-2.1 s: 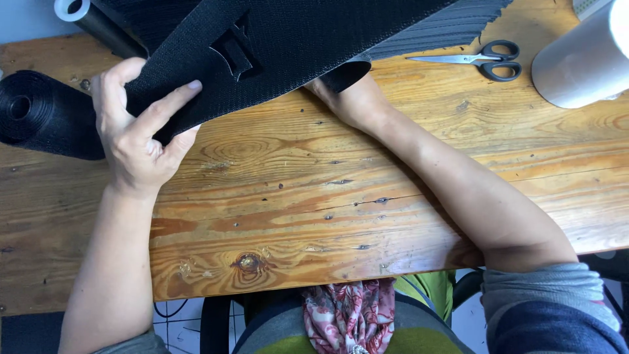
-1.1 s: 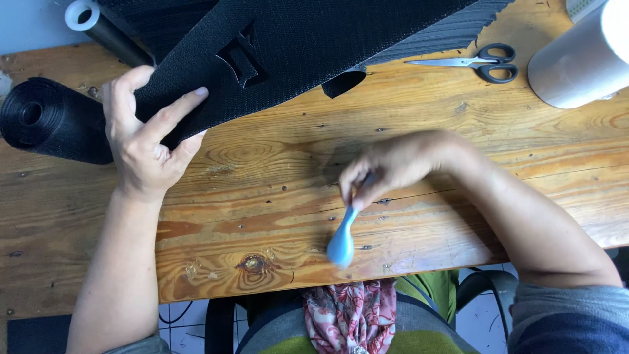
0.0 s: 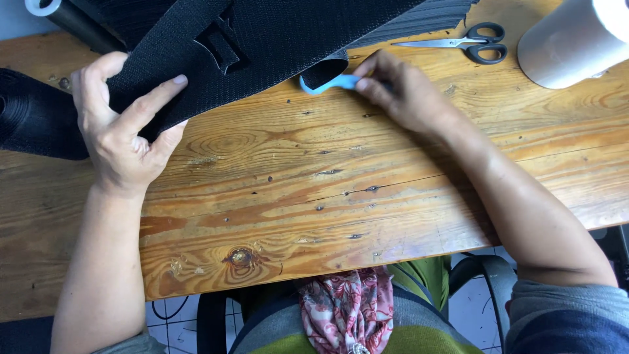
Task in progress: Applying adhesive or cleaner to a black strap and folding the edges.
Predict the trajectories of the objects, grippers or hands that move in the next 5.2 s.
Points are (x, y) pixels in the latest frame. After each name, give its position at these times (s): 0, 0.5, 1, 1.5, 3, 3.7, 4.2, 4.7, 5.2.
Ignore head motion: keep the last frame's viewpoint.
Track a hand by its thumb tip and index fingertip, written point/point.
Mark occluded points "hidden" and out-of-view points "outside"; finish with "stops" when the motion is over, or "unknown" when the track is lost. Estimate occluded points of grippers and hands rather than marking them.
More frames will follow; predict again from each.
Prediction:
light blue brush: (341, 82) (300, 208) (340, 260) (328, 257) (384, 46) (353, 71) (346, 154) (388, 49) (398, 88)
right hand: (359, 85)/(357, 81) (321, 200)/(308, 200) (339, 244)/(336, 257) (328, 240)/(329, 243) (394, 48)/(401, 46) (364, 73)/(370, 72) (363, 152)/(354, 143) (401, 49)/(407, 45) (422, 78)/(413, 78)

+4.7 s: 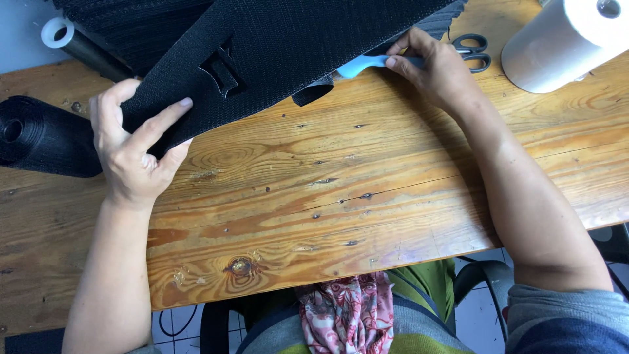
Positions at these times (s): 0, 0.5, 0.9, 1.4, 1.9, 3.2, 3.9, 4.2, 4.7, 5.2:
black strap with cut-out logo: (232, 69) (232, 70) (236, 74) (267, 90) (272, 95) (290, 120) (282, 122) (284, 128) (281, 135) (273, 135)
light blue brush: (376, 62) (386, 98) (396, 55) (366, 100) (345, 131) hidden (477, 55) (457, 58) (425, 65) (425, 65)
left hand: (190, 125)/(187, 102) (191, 125)/(187, 102) (193, 128)/(191, 103) (211, 147)/(214, 112) (215, 150)/(217, 116) (227, 170)/(232, 131) (226, 166)/(230, 138) (228, 172)/(233, 142) (231, 187)/(231, 146) (231, 191)/(229, 148)
right hand: (388, 62)/(394, 58) (408, 88)/(400, 88) (415, 48)/(423, 50) (426, 54)/(443, 59) (424, 90)/(437, 94) (426, 100)/(429, 111) (426, 21)/(418, 58) (437, 33)/(401, 59) (407, 89)/(394, 94) (393, 87)/(413, 100)

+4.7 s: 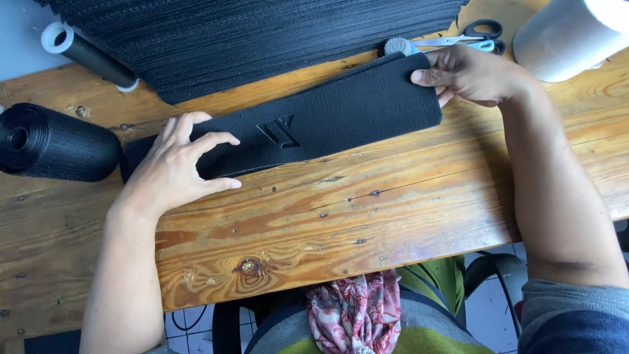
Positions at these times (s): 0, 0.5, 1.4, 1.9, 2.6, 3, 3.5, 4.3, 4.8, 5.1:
left hand: (236, 186)/(236, 144) (236, 190)/(233, 146) (242, 183)/(239, 145) (247, 181)/(246, 144) stops
right hand: (414, 80)/(401, 85) (400, 78)/(420, 91) (404, 76)/(432, 86) (413, 88)/(439, 100) (417, 91)/(436, 101) stops

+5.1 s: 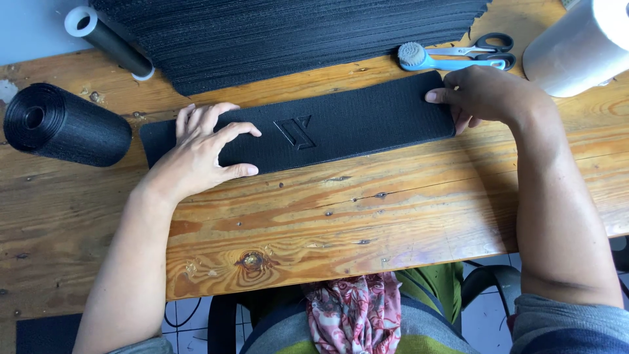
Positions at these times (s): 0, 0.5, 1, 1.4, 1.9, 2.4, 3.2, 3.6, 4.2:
black strap with cut-out logo: (300, 131) (300, 131) (303, 129) (308, 129) (312, 127) (316, 129) (335, 118) (338, 118) (338, 112)
left hand: (255, 171)/(256, 136) (255, 171)/(256, 136) (256, 168)/(257, 132) (259, 167)/(260, 122) (255, 152)/(262, 122) (224, 157)/(226, 106) (189, 139)/(177, 122) (192, 142)/(185, 116) (193, 125)/(181, 116)
right hand: (428, 97)/(445, 110) (429, 97)/(443, 109) (434, 98)/(455, 112) (440, 102)/(460, 117) (445, 101)/(461, 117) (454, 102)/(469, 108) (476, 90)/(489, 102) (478, 86)/(495, 96) (480, 88)/(504, 95)

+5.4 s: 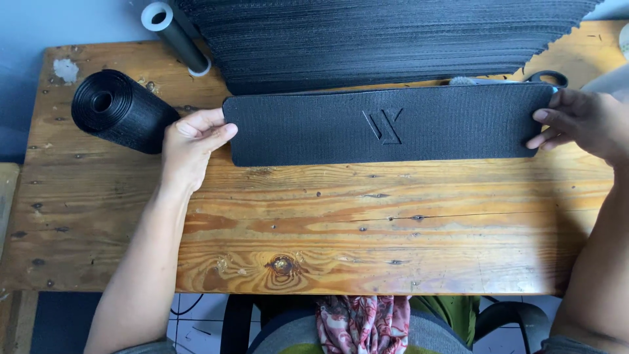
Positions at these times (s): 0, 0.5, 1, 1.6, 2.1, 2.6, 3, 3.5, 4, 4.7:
black strap with cut-out logo: (387, 126) (391, 125) (391, 124) (394, 124) (394, 124) (367, 121) (360, 119) (358, 114) (360, 108) (361, 109)
left hand: (235, 130)/(232, 110) (235, 132)/(227, 120) (237, 133)/(230, 122) (239, 135)/(232, 124) (236, 133)/(228, 125) (216, 121)/(203, 122) (212, 119)/(200, 119) (207, 118)/(195, 117) (208, 120)/(197, 122) (205, 118)/(199, 114)
right hand: (537, 114)/(547, 117) (539, 110)/(550, 116) (541, 110)/(553, 116) (545, 108)/(558, 112) (546, 109)/(560, 113) (528, 111)/(544, 108) (510, 107)/(524, 104) (515, 100)/(533, 95) (521, 78)/(534, 78) (525, 80)/(525, 75)

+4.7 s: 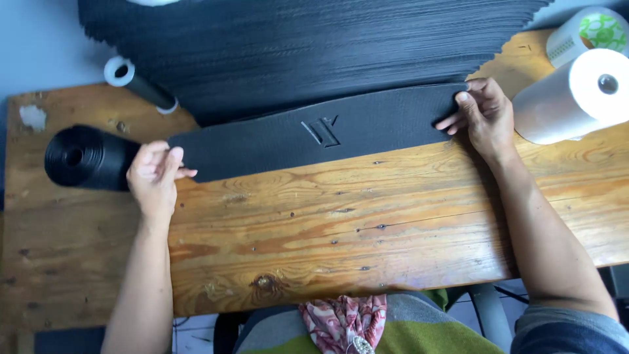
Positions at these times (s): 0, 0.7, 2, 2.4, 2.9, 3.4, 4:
black strap with cut-out logo: (321, 132) (335, 141) (334, 147) (324, 149) (322, 156) (322, 155) (344, 147)
left hand: (176, 151)/(169, 147) (189, 149)/(186, 150) (188, 148)/(188, 149) (178, 153)/(176, 147) (175, 160)/(170, 155) (176, 159)/(170, 154) (199, 156)/(195, 148)
right hand: (461, 96)/(462, 90) (473, 106)/(484, 105) (468, 115)/(480, 117) (461, 119)/(470, 119) (459, 121)/(467, 122) (459, 120)/(466, 122) (482, 106)/(491, 109)

